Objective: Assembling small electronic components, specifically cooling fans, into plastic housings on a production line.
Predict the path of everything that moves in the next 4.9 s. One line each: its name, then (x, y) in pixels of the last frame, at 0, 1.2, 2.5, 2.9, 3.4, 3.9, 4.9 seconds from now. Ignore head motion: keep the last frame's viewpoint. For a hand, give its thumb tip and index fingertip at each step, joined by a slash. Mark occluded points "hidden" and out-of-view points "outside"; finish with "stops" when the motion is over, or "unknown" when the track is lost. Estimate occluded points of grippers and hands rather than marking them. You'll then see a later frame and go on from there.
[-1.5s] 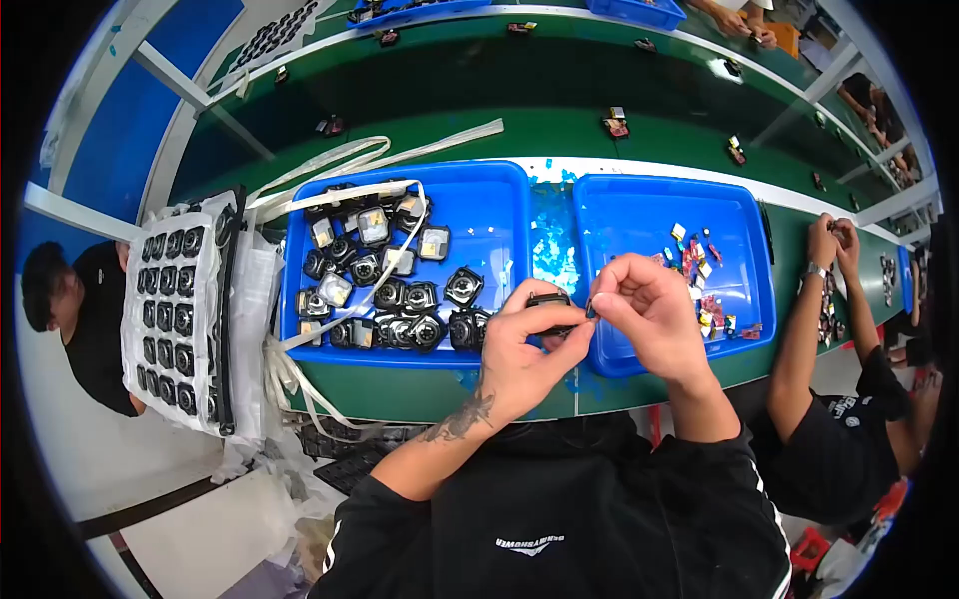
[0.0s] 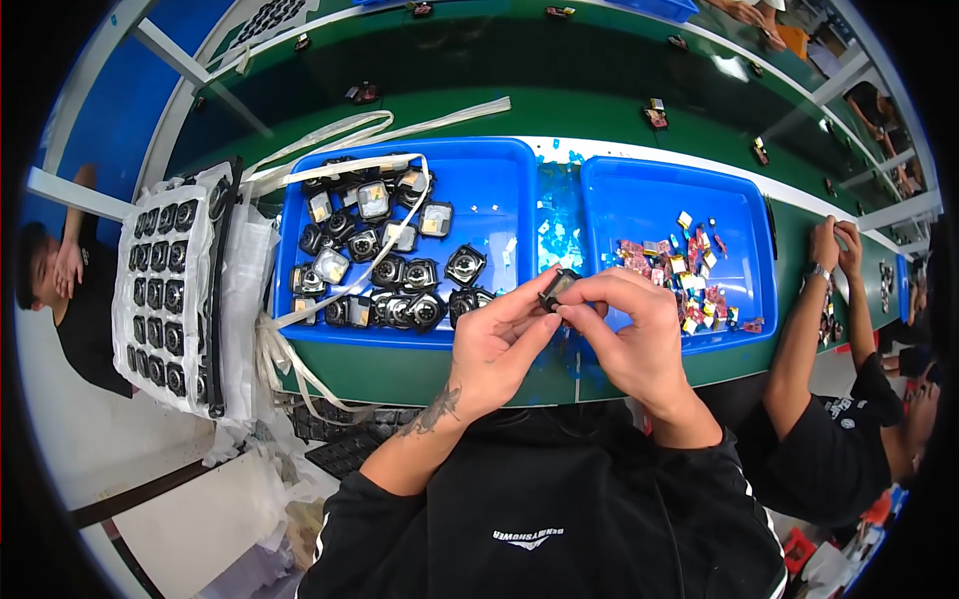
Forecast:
black square plastic housing: (559, 289) (581, 295) (572, 310) (562, 317) (564, 326) (569, 325) (575, 272)
left hand: (554, 323)/(553, 266) (530, 280)/(569, 261) (558, 337)/(569, 328) (558, 340)/(577, 291) (555, 346)/(582, 303) (563, 342)/(585, 303) (521, 299)/(491, 238)
right hand: (567, 308)/(572, 300) (571, 279)/(581, 269) (591, 331)/(596, 323) (592, 325)/(609, 301) (593, 331)/(612, 305) (587, 331)/(608, 314) (551, 265)/(555, 245)

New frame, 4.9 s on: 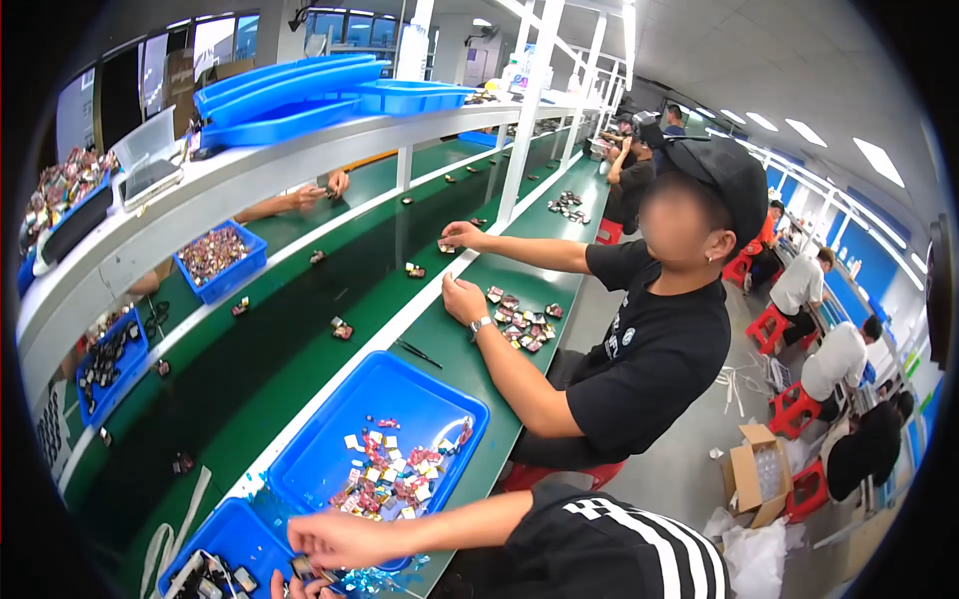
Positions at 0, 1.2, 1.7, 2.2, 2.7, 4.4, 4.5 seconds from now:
black square plastic housing: (306, 569) (218, 470) stops
black square plastic housing: hidden (280, 593) (303, 569) (291, 585) (293, 594) (311, 587) (307, 584)
red circuit board with wired battery: hidden hidden hidden hidden (364, 454) (344, 574) (338, 572)
left hand: (326, 590)/(278, 574) (279, 592)/(271, 587) (319, 575)/(298, 554) (304, 581)/(287, 569) (298, 589)/(278, 575) (342, 578)/(335, 565) (336, 578)/(327, 561)
right hand: (314, 560)/(303, 549) (399, 428)/(396, 423) (383, 421)/(382, 414) (377, 444)/(371, 440) (380, 457)/(377, 449) (338, 567)/(322, 567) (338, 563)/(324, 561)

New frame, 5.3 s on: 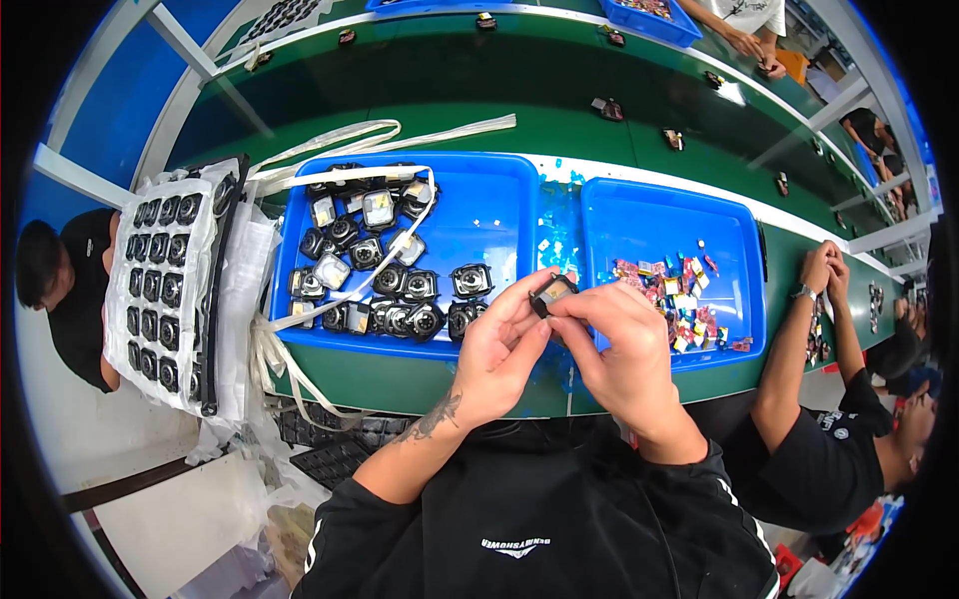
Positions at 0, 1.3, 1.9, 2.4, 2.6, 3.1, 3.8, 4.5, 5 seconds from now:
black square plastic housing: (553, 295) (550, 296) (549, 322) (567, 325) (554, 319) (590, 134) (674, 141) stops
black square plastic housing: (472, 280) (472, 280) (472, 280) (472, 280) (472, 280) (476, 278) (548, 285) (510, 292) (585, 285)
red circuit board with wired battery: hidden (566, 323) (572, 336) (578, 329) (565, 324) (590, 134) (674, 140) stops
red circuit board with wired battery: hidden hidden hidden hidden hidden hidden hidden (687, 270) (635, 281)
left hand: (549, 326)/(551, 268) (538, 331)/(560, 300) (544, 344)/(553, 327) (545, 341)/(557, 298) (541, 333)/(543, 282) (475, 295)/(473, 265) (539, 315)/(557, 292) (522, 284)/(515, 263) (622, 324)/(621, 308)
right hand: (561, 323)/(563, 311) (572, 332)/(573, 313) (566, 342)/(571, 324) (565, 333)/(579, 299) (552, 330)/(564, 289) (574, 140)/(592, 125) (567, 298)/(553, 279) (695, 264)/(704, 260) (638, 298)/(644, 288)

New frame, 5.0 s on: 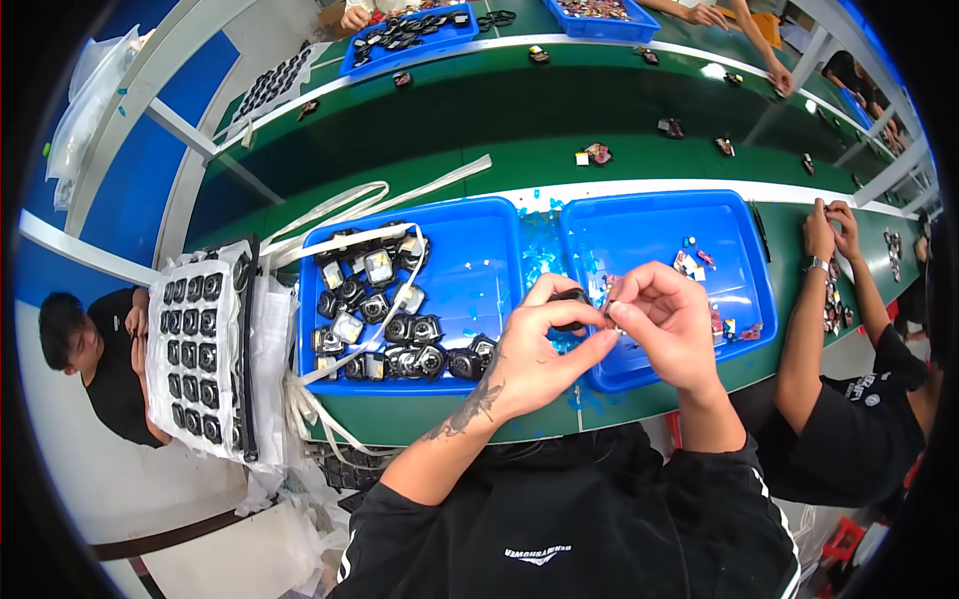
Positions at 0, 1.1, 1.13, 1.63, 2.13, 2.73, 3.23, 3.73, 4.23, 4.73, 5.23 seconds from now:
black square plastic housing: (566, 308) (479, 301) (484, 302) (535, 323) (541, 322) (522, 305) (527, 332) (536, 338) (543, 339) (513, 338) (559, 154)
red circuit board with wired battery: (610, 297) (543, 345) (534, 350) hidden hidden (543, 334) (558, 348) (562, 345) (558, 345) (521, 344) (562, 149)
left hand: (607, 339)/(605, 324) (485, 302)/(480, 279) (486, 302)/(483, 280) (541, 345)/(534, 304) (538, 348)/(537, 310) (509, 326)/(498, 287) (534, 357)/(540, 339) (545, 359)/(547, 347) (546, 367)/(552, 332) (532, 358)/(506, 303) (417, 309)/(410, 286)
right hand: (615, 312)/(620, 301) (566, 336)/(566, 324) (560, 341)/(559, 329) (561, 334)/(559, 320) (554, 337)/(554, 328) (568, 340)/(575, 315) (575, 344)/(574, 337) (575, 358)/(571, 342) (561, 356)/(569, 322) (544, 344)/(546, 294) (558, 165)/(572, 136)

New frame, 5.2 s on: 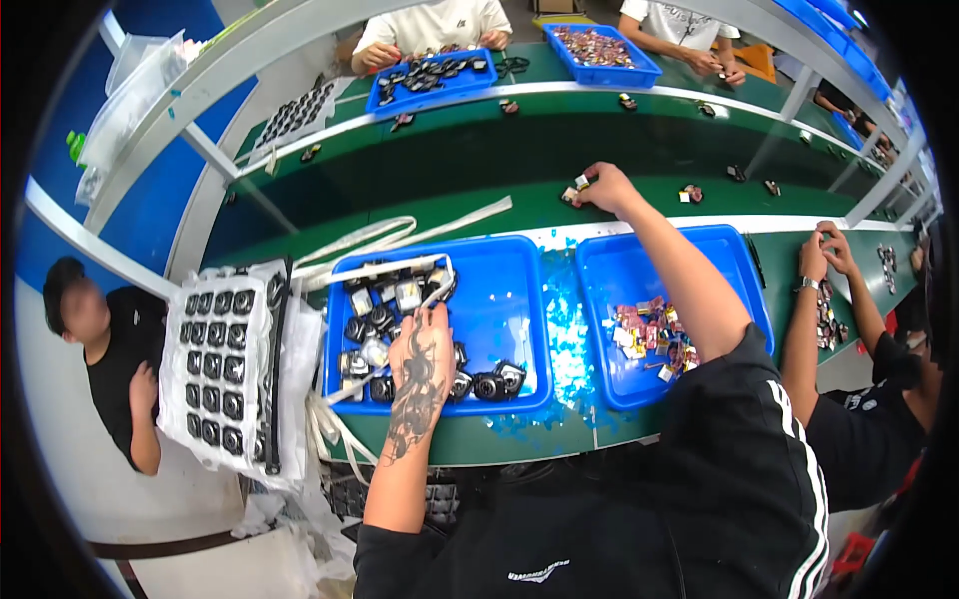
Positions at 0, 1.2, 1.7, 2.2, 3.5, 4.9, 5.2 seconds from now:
black square plastic housing: (575, 195) (632, 200) stops
black square plastic housing: hidden (566, 350) (562, 316) (567, 332) (564, 334) (553, 353) (563, 357)
red circuit board with wired battery: (578, 190) (636, 202) stops
red circuit board with wired battery: hidden (686, 294) (669, 278) (606, 328) hidden (577, 371) (580, 368)
left hand: (443, 334)/(437, 311) (550, 353)/(547, 325) (584, 344)/(584, 318) (598, 344)/(596, 333) (564, 364)/(561, 316) (566, 382)/(572, 366) (572, 392)/(580, 377)
right hand: (574, 204)/(586, 178) (685, 278)/(692, 272) (697, 273)/(703, 274) (607, 328)/(621, 321) (576, 351)/(575, 340) (591, 372)/(593, 363) (584, 377)/(590, 353)

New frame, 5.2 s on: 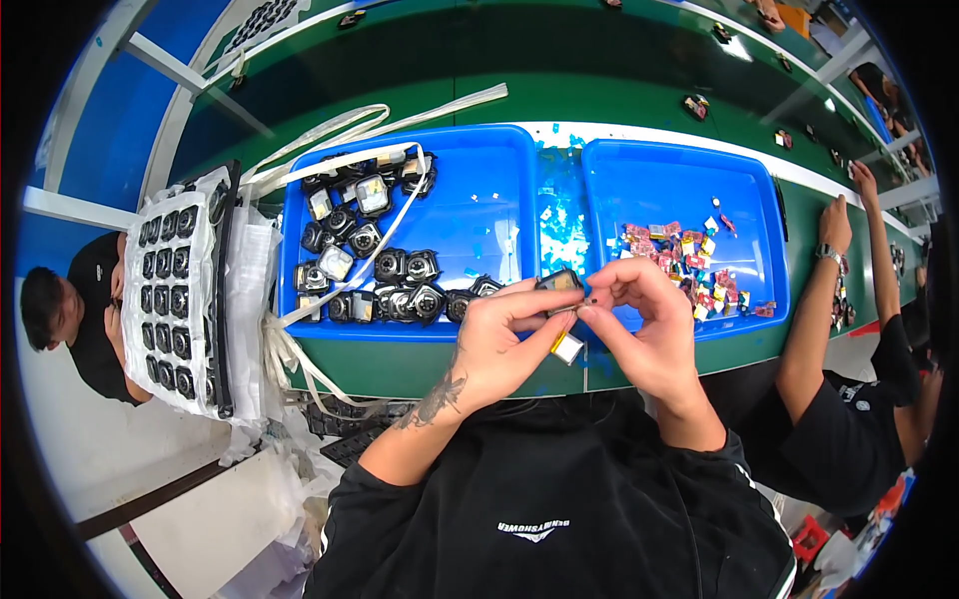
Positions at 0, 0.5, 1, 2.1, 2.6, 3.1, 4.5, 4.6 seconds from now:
black square plastic housing: (559, 286) (561, 293) (564, 293) (671, 87) stops
black square plastic housing: (423, 265) (423, 265) (423, 265) (449, 237) (566, 273) (491, 252) (520, 266) (521, 268)
red circuit board with wired battery: (580, 304) (578, 302) (576, 300) (673, 86) stops
red circuit board with wired battery: hidden hidden hidden hidden hidden (704, 244) (569, 271) (571, 276)
left hand: (564, 325)/(575, 309) (562, 321)/(570, 269) (564, 313)/(574, 280) (447, 248)/(431, 237) (566, 306)/(558, 221) (487, 253)/(483, 229) (558, 278)/(559, 272) (560, 282)/(562, 276)
right hand: (582, 312)/(592, 283) (579, 309)/(605, 303) (580, 308)/(603, 269) (577, 150)/(579, 140) (577, 287)/(569, 268) (707, 239)/(715, 234) (603, 287)/(596, 266) (602, 281)/(593, 256)

